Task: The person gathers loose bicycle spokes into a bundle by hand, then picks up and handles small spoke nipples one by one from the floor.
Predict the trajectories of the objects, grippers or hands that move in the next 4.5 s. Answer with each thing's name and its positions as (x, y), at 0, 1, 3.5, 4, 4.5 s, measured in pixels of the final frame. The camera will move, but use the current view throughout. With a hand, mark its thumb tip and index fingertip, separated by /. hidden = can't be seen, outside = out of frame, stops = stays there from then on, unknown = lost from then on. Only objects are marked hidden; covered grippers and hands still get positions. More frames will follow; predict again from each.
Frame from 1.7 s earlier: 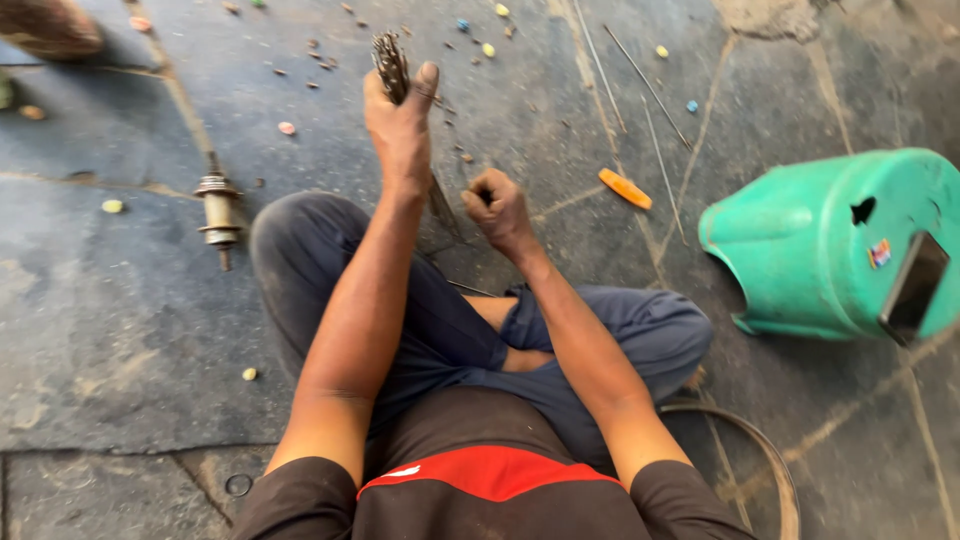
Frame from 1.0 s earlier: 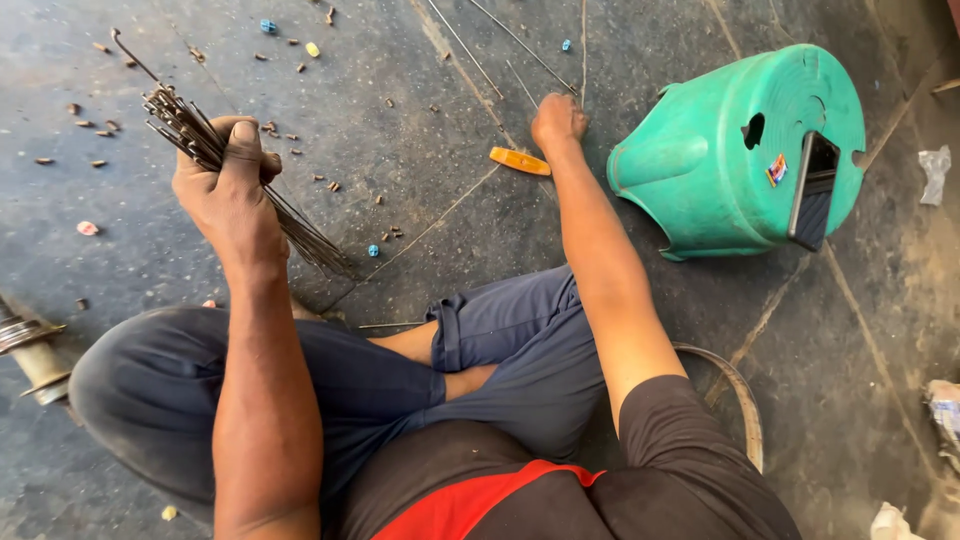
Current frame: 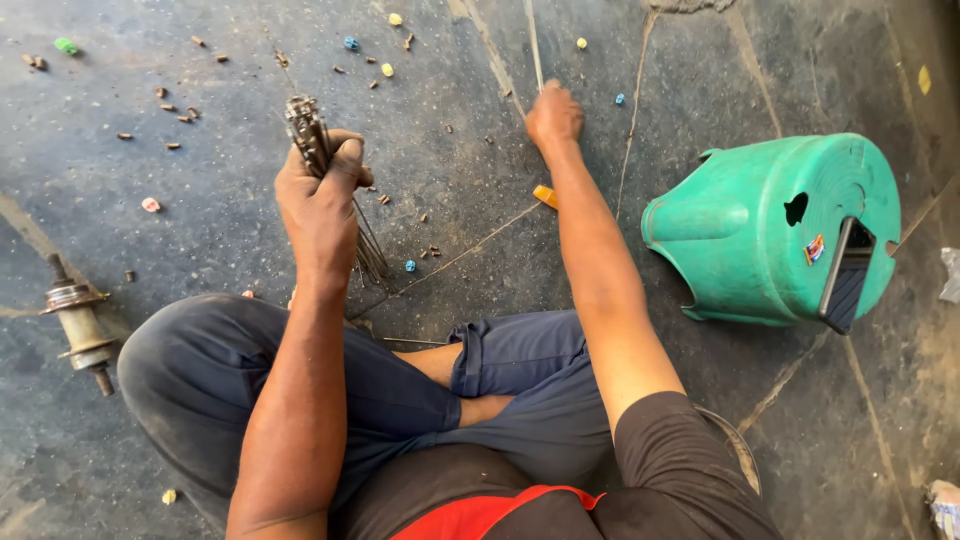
bundle of metal spokes: (334, 187) (336, 200) hidden (351, 239) (366, 240)
single metal spoke: (535, 52) (544, 90) hidden hidden hidden
single metal spoke: (415, 341) (415, 341) (415, 341) (415, 341) (458, 289)
right hand: (543, 107)/(551, 95) (536, 117)/(543, 124) (428, 318)/(423, 312) (472, 267)/(476, 267) (447, 274)/(450, 263)

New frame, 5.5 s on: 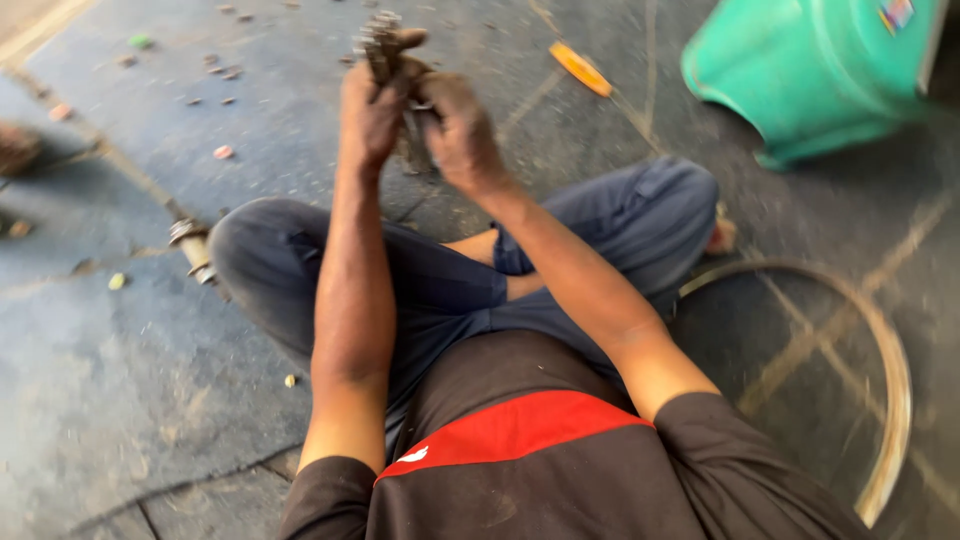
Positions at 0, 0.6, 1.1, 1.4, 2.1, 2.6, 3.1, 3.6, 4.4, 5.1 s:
bundle of metal spokes: (394, 90) (340, 97) (374, 77) (407, 89) (351, 46) (312, 79) (340, 56) (359, 62) (422, 54) (399, 37)
frayed red and tan rag: (722, 234) (722, 234) (722, 234) (722, 234) (668, 164) (625, 107) hidden hidden hidden hidden
left hand: (410, 63)/(417, 38) (351, 62)/(365, 63) (386, 67)/(395, 70) (436, 81)/(435, 71) (377, 37)/(378, 36) (287, 38)/(301, 39) (319, 12)/(346, 20) (352, 34)/(379, 43) (442, 48)/(439, 63) (417, 55)/(421, 29)
right hand: (424, 104)/(415, 88) (394, 175)/(396, 166) (411, 130)/(413, 120) (435, 116)/(418, 86) (686, 203)/(707, 200) (667, 69)/(676, 49) (425, 119)/(398, 52) (422, 169)/(414, 160) (416, 121)/(423, 127) (418, 120)/(428, 125)

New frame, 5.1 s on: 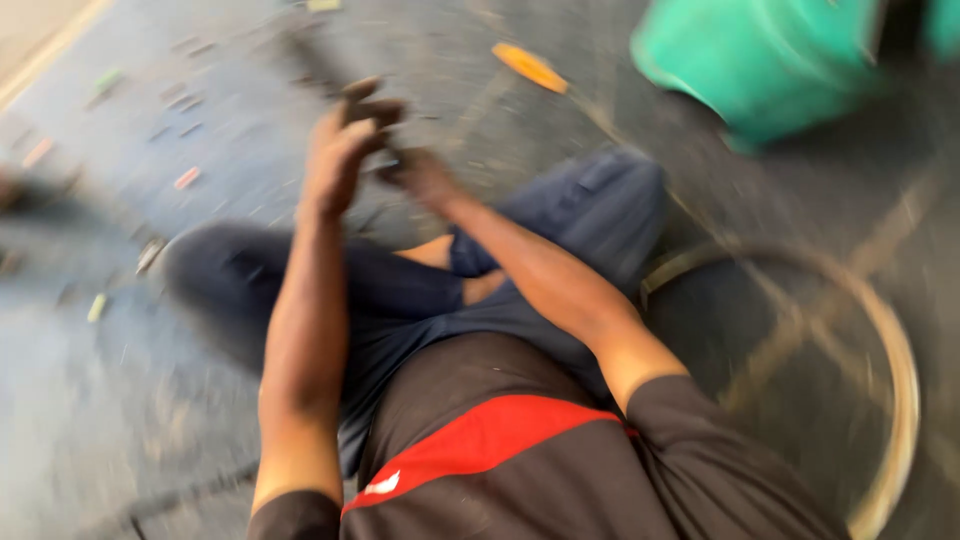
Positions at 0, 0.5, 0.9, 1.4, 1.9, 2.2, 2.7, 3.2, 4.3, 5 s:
bundle of metal spokes: (345, 102) (306, 156) (268, 130) (195, 142) (167, 137) (126, 162) (115, 165) (129, 152) (148, 134) (134, 143)
left hand: (358, 124)/(364, 96) (249, 123)/(280, 147) (230, 98)/(266, 125) (123, 126)/(173, 125) (89, 136)/(127, 124) (94, 140)/(145, 139) (91, 140)/(141, 139) (109, 124)/(149, 126) (122, 105)/(180, 137) (110, 117)/(169, 132)
right hand: (375, 174)/(386, 177) (524, 131)/(533, 108) (702, 219)/(712, 240) (515, 84)/(523, 73) (392, 105)/(425, 51) (376, 78)/(406, 24) (347, 15)/(340, 6) outside (173, 174)/(173, 177) (148, 17)/(141, 7)

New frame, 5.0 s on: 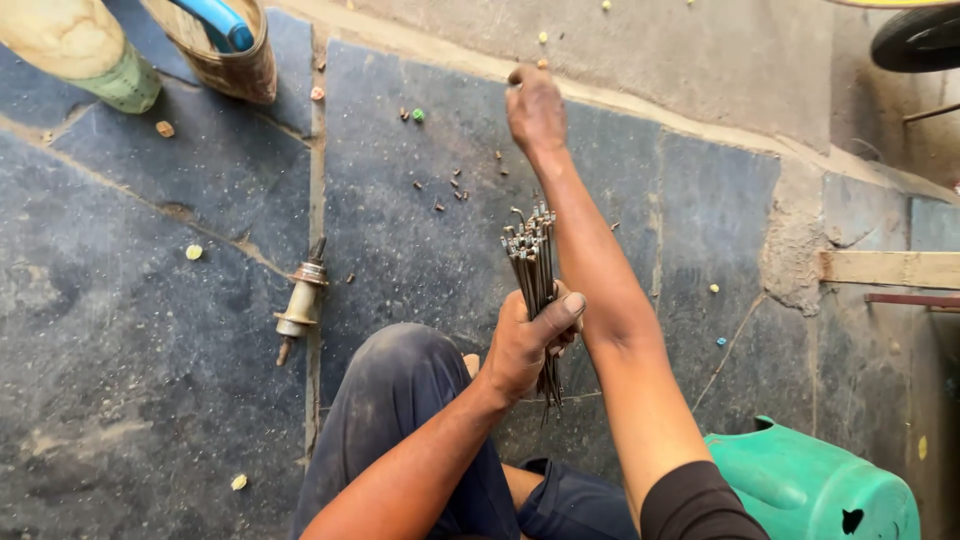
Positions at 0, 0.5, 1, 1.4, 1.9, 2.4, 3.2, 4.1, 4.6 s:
bundle of metal spokes: (540, 300) (553, 303) (570, 301) (571, 301) (574, 306) (538, 286) (511, 270) (511, 268) (527, 272)
blue bead: (580, 200) (580, 200) (580, 200) (580, 200) (580, 200) (580, 200) (550, 198) hidden hidden
left hand: (576, 299)/(572, 325) (591, 305)/(580, 337) (608, 306)/(593, 333) (611, 308)/(580, 324) (613, 314)/(585, 335) (575, 278)/(566, 301) (541, 257)/(541, 279) (540, 255)/(541, 278) (555, 260)/(559, 284)
right hand: (500, 96)/(503, 85) (433, 126)/(437, 114) (414, 122)/(422, 85) (441, 203)/(433, 193) (465, 164)/(485, 131) (536, 219)/(544, 204) (530, 210)/(549, 184) (505, 204)/(542, 175) (458, 241)/(492, 204)

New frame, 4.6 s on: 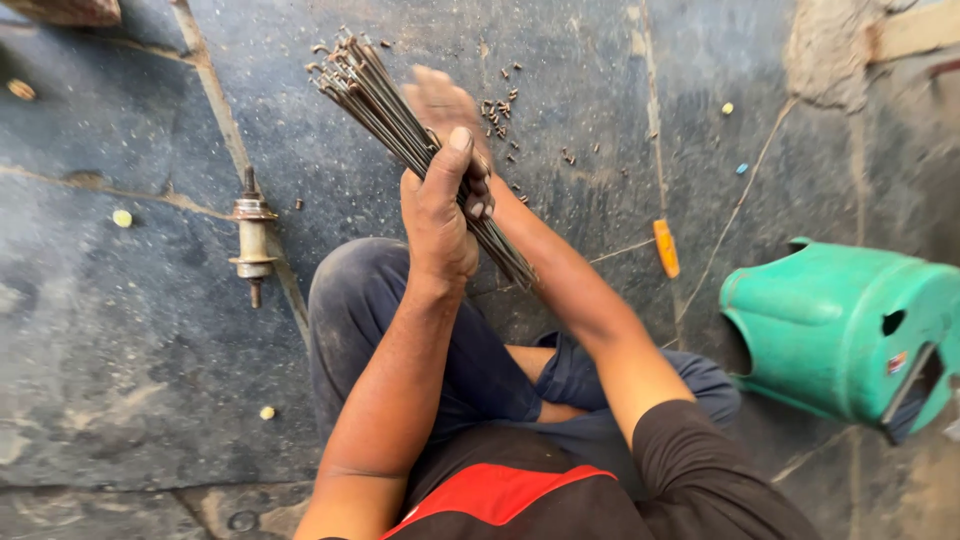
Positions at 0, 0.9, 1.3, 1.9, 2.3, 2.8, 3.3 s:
bundle of metal spokes: (427, 162) (440, 158) (439, 161) (458, 162) (467, 167) (474, 162) (463, 152)
handful of spoke nipples: (497, 114) (515, 140) (528, 162) (549, 196) stops
left hand: (455, 139)/(473, 166) (477, 146)/(479, 175) (475, 149)/(476, 171) (494, 151)/(489, 172) (500, 154)/(494, 174) (507, 146)/(500, 170) (503, 143)/(490, 171)
right hand: (394, 139)/(419, 82) (511, 93)/(535, 55) (483, 129)/(491, 96) (569, 156)/(621, 143) (499, 192)/(522, 147) (593, 135)/(640, 116) (552, 212)/(579, 173)

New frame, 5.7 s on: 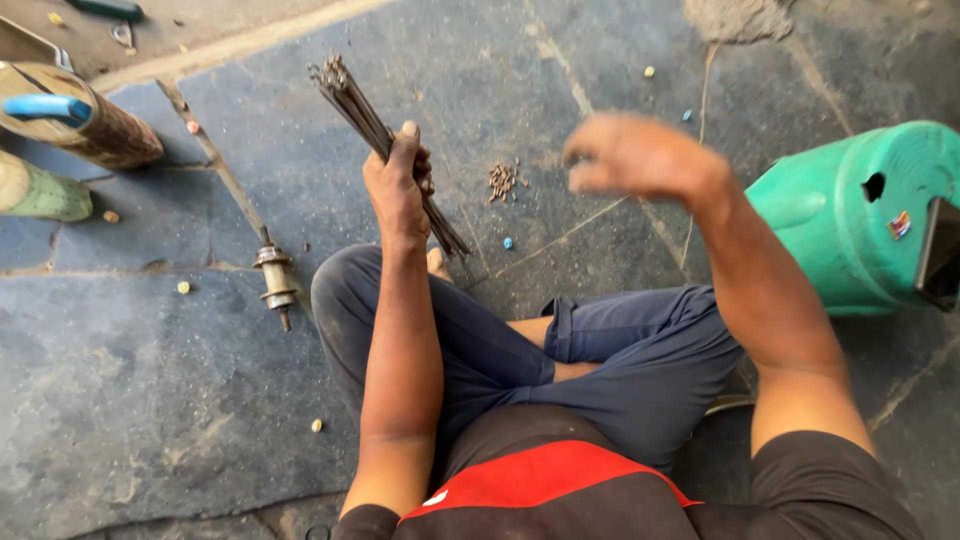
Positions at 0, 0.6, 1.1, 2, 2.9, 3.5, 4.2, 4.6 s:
bundle of metal spokes: (394, 158) (449, 199) (392, 192) (378, 169) (349, 156) (352, 156) (396, 165) (417, 185)
handful of spoke nipples: (502, 180) (502, 180) (502, 180) (502, 180) (493, 184) (534, 188) (592, 194) (577, 205)
left hand: (409, 130)/(416, 156) (449, 159)/(449, 179) (379, 150)/(383, 170) (347, 140)/(376, 154) (339, 129)/(366, 152) (339, 127)/(364, 149) (394, 137)/(406, 160) (414, 139)/(420, 153)
right hand: (578, 175)/(577, 148) (652, 502)/(676, 458) (565, 217)/(572, 198) (554, 187)/(499, 186) (476, 186)/(497, 152) (501, 205)/(486, 188) (601, 188)/(603, 182) (593, 181)/(582, 189)

